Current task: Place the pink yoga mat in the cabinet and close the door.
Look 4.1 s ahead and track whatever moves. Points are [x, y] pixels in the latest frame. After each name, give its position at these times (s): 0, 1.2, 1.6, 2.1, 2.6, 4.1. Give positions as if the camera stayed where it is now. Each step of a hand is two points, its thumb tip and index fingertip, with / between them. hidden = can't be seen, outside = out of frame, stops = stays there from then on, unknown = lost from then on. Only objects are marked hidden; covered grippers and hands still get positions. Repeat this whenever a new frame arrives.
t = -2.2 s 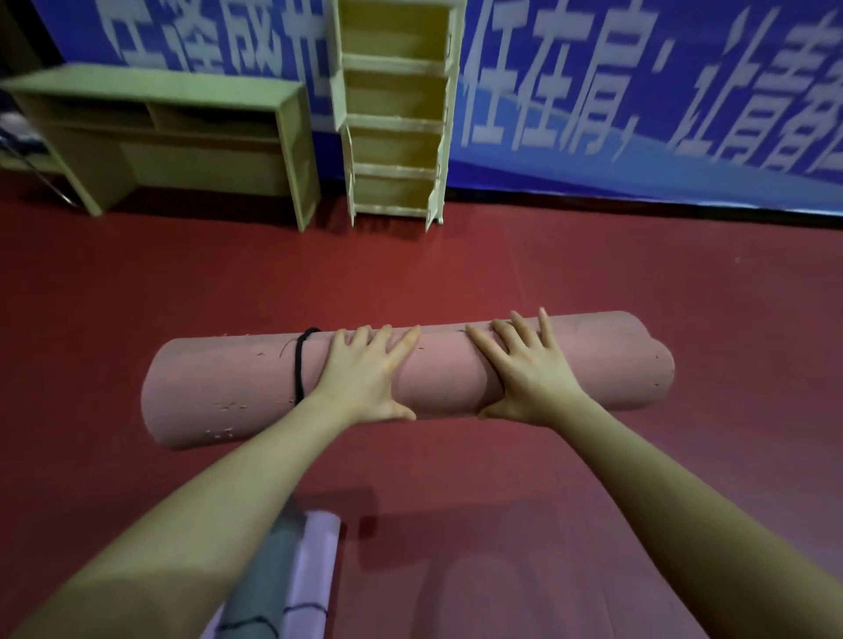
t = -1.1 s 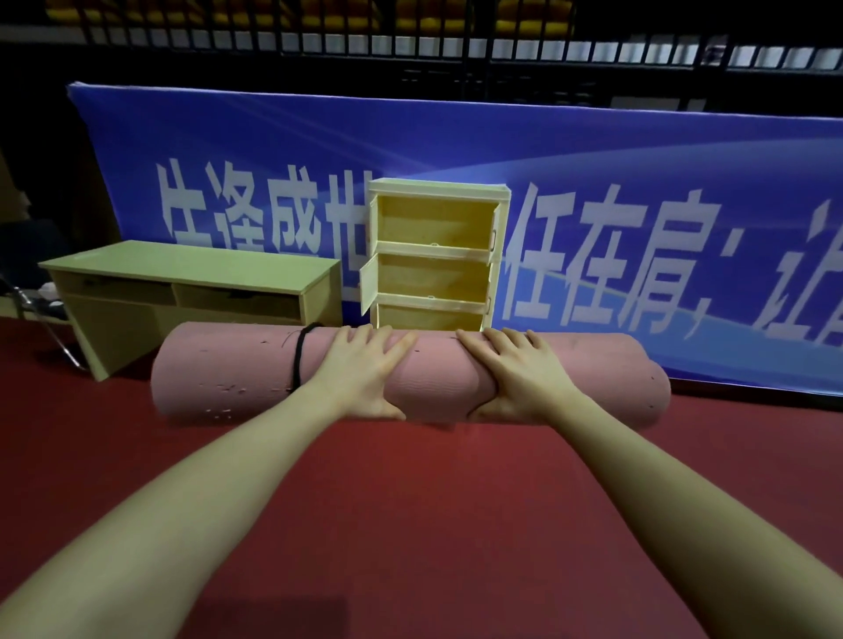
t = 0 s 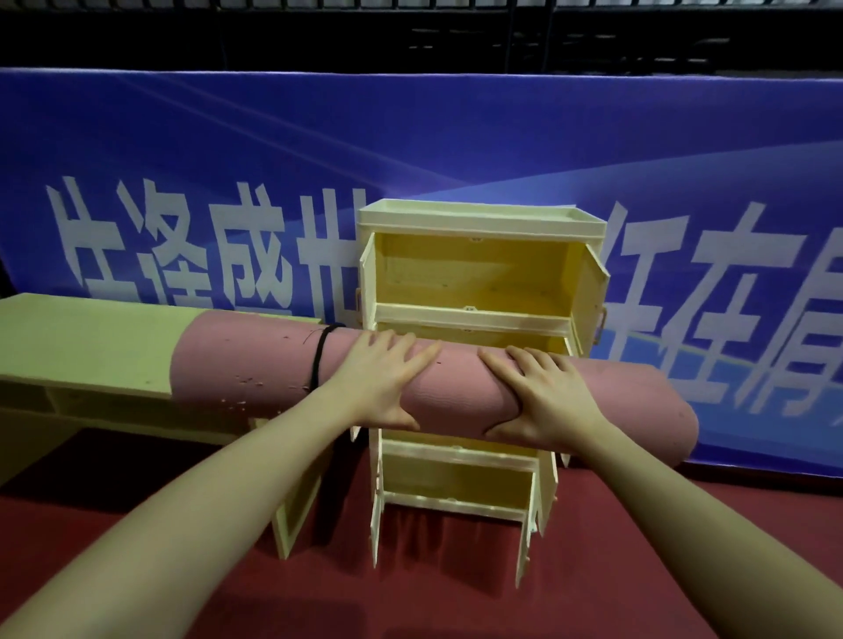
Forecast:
pink rolled yoga mat: [432, 387] [546, 312] [507, 313] [467, 294] [468, 273] [468, 278]
left hand: [424, 424]/[439, 336] [519, 330]/[551, 290] [485, 331]/[512, 293] [447, 310]/[467, 273] [455, 292]/[461, 255] [499, 310]/[521, 271]
right hand: [483, 437]/[484, 350] [558, 356]/[586, 311] [511, 341]/[540, 309] [474, 321]/[491, 286] [485, 295]/[489, 260] [534, 292]/[543, 269]

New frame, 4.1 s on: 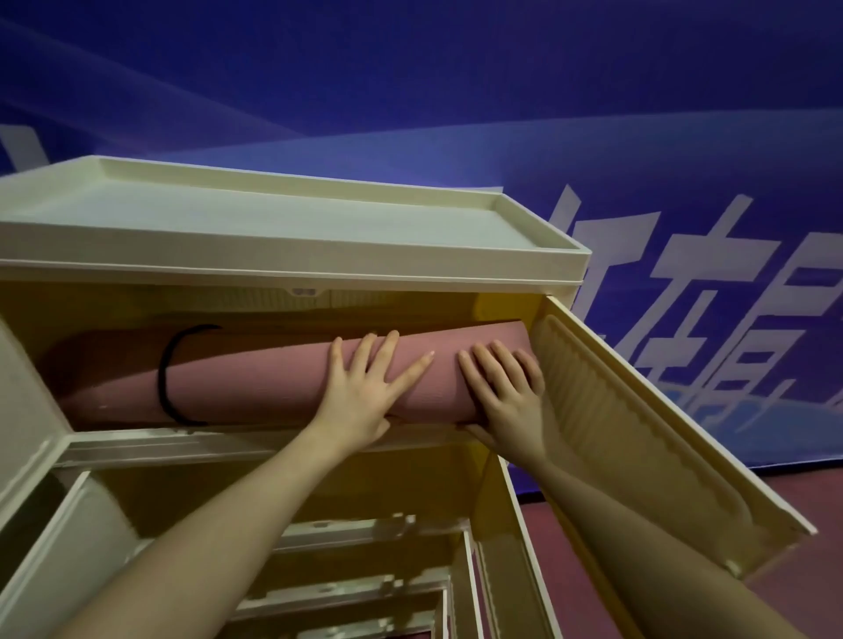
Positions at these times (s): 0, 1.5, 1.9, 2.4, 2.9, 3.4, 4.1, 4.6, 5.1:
pink rolled yoga mat: [296, 382] [282, 365] [280, 373] [282, 371] [283, 371] [308, 386] stops
cream ribbed cabinet door: [24, 422] [24, 422] [24, 422] [24, 422] [24, 422] [24, 422] [24, 422] [16, 444] [129, 433]
left hand: [376, 436]/[420, 352] [337, 409]/[321, 357] [335, 422]/[322, 370] [302, 411]/[283, 360] [304, 428]/[284, 376] [246, 399]/[235, 361] [154, 489]/[148, 432] outside outside
right hand: [451, 409]/[466, 351] [408, 396]/[431, 364] [406, 410]/[433, 371] [397, 401]/[423, 372] [398, 415]/[426, 379] [344, 413]/[363, 372] [293, 475]/[299, 412] outside outside

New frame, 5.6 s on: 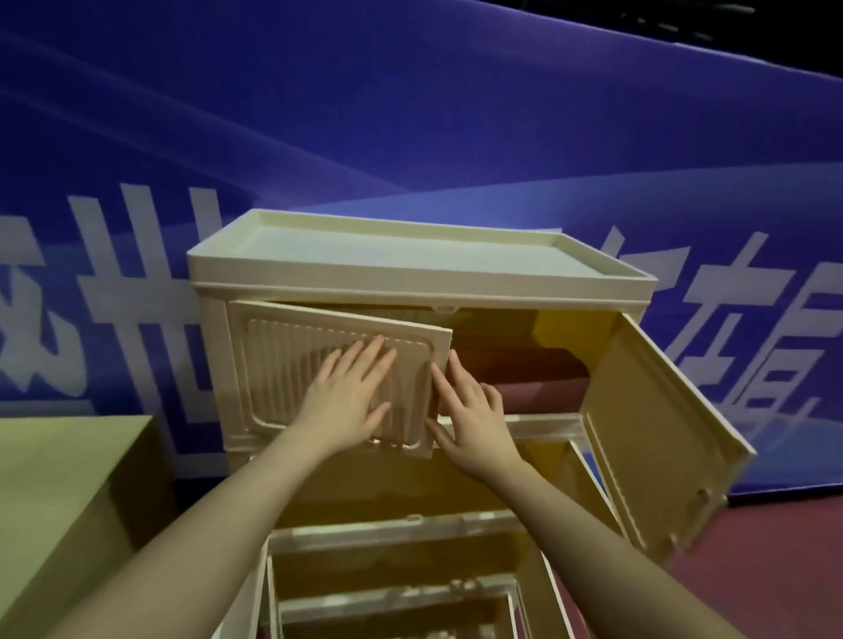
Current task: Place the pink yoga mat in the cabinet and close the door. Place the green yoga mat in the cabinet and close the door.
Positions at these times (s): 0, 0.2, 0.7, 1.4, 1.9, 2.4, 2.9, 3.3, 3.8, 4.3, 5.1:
cream ribbed cabinet door: [661, 428] [661, 428] [661, 428] [667, 440] [592, 411] [531, 367] [544, 367] stops
left hand: [392, 396]/[394, 340] [395, 373]/[390, 321] [415, 376]/[413, 326] [733, 424]/[695, 360] [590, 428]/[562, 380] [459, 368]/[450, 336] [445, 377]/[429, 340] [501, 581]/[454, 525] unknown
right hand: [425, 415]/[433, 362] [429, 377]/[433, 335] [466, 403]/[473, 365] [771, 437]/[718, 391] [602, 444]/[579, 382] [509, 405]/[495, 369] [500, 402]/[490, 371] [544, 567]/[509, 510] outside unknown

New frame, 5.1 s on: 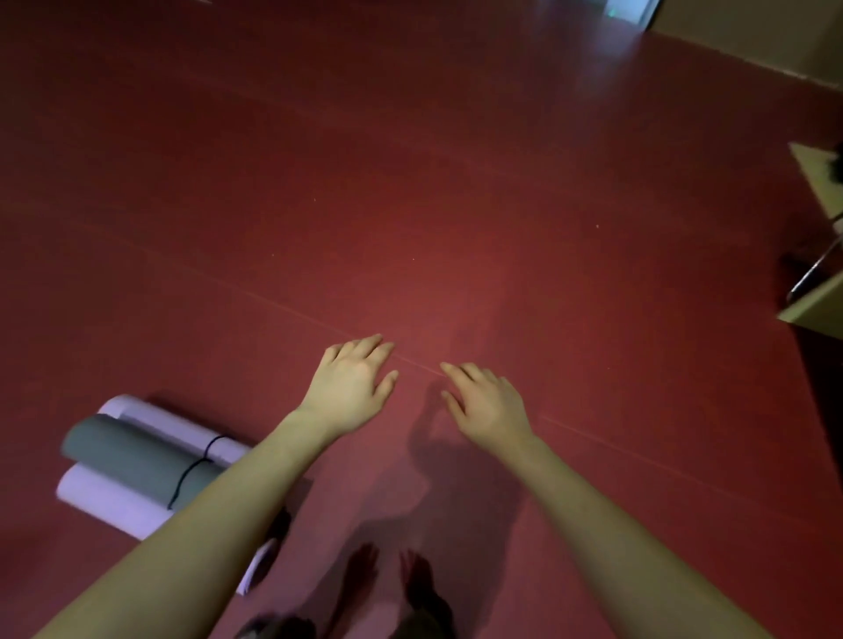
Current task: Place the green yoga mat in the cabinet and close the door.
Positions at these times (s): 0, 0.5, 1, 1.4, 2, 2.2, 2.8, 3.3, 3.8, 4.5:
grey-green rolled yoga mat: [169, 474] [169, 474] [169, 474] [169, 474] [152, 460] [164, 467] [174, 471] [155, 431] [179, 444] outside
left hand: [398, 372]/[389, 345] [172, 370]/[209, 345] [103, 418]/[137, 386] [59, 407]/[120, 392] [156, 474]/[189, 451] [166, 501]/[196, 473] [172, 513]/[217, 474] [110, 508]/[174, 468] [1, 602]/[64, 595] outside
right hand: [443, 390]/[443, 361] [250, 378]/[271, 353] [171, 440]/[201, 410] [126, 442]/[167, 419] [169, 503]/[206, 477] [186, 522]/[225, 484] [186, 537]/[236, 501] [102, 553]/[180, 523] outside unknown

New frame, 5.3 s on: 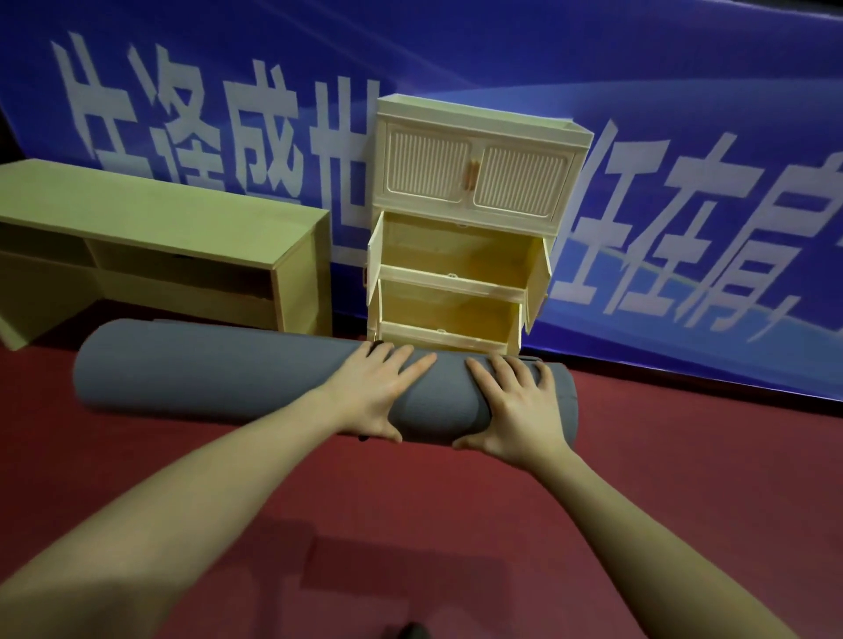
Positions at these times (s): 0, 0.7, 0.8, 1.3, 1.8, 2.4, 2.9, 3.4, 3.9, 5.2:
grey-green rolled yoga mat: [323, 382] [415, 205] [428, 204] [484, 237] [480, 263] [446, 243] [448, 241] [446, 252] [445, 260] [447, 261]
left hand: [407, 435]/[434, 342] [454, 252]/[484, 208] [462, 250]/[494, 212] [493, 275]/[532, 253] [488, 292]/[522, 273] [453, 267]/[481, 247] [463, 265]/[484, 239] [466, 277]/[482, 250] [469, 278]/[476, 256] [465, 269]/[466, 248]
right hand: [458, 457]/[472, 371] [477, 268]/[503, 233] [483, 267]/[511, 236] [514, 293]/[549, 277] [502, 301]/[535, 293] [468, 272]/[495, 260] [480, 267]/[498, 251] [484, 278]/[500, 257] stops

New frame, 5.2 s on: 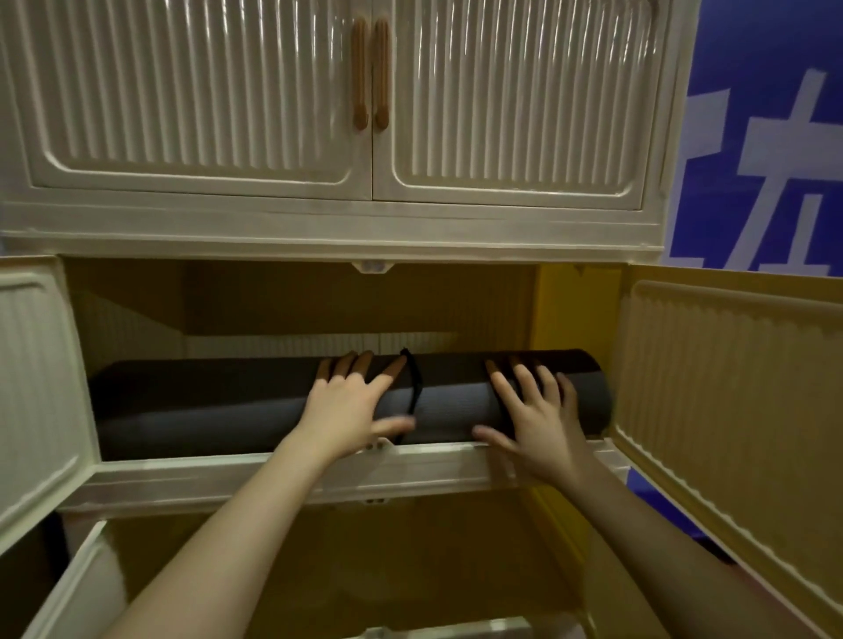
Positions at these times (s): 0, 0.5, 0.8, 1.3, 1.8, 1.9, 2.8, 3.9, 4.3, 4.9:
grey-green rolled yoga mat: [353, 402] [353, 400] [352, 400] [358, 402] [371, 409] stops
cream ribbed cabinet door: [40, 395] [40, 395] [40, 395] [40, 395] [40, 395] [40, 395] [27, 451] [209, 363] [204, 355] [204, 355]
cream ribbed cabinet door: [731, 415] [731, 415] [731, 415] [731, 415] [731, 415] [731, 415] [731, 415] [731, 415] [731, 415] [755, 361]
left hand: [413, 414]/[401, 349] [384, 434]/[370, 381] [388, 429]/[371, 379] [376, 442]/[364, 387] [297, 282]/[291, 254] [206, 239]/[218, 208] outside [248, 244]/[277, 212] [407, 149]/[413, 136] [819, 201]/[731, 203]
right hand: [473, 425]/[494, 369] [467, 429]/[486, 382] [467, 426]/[483, 384] [474, 452]/[486, 397] [458, 286]/[456, 263] [422, 247]/[420, 231] outside [353, 351]/[356, 298] [546, 233]/[536, 223] [832, 262]/[754, 274]

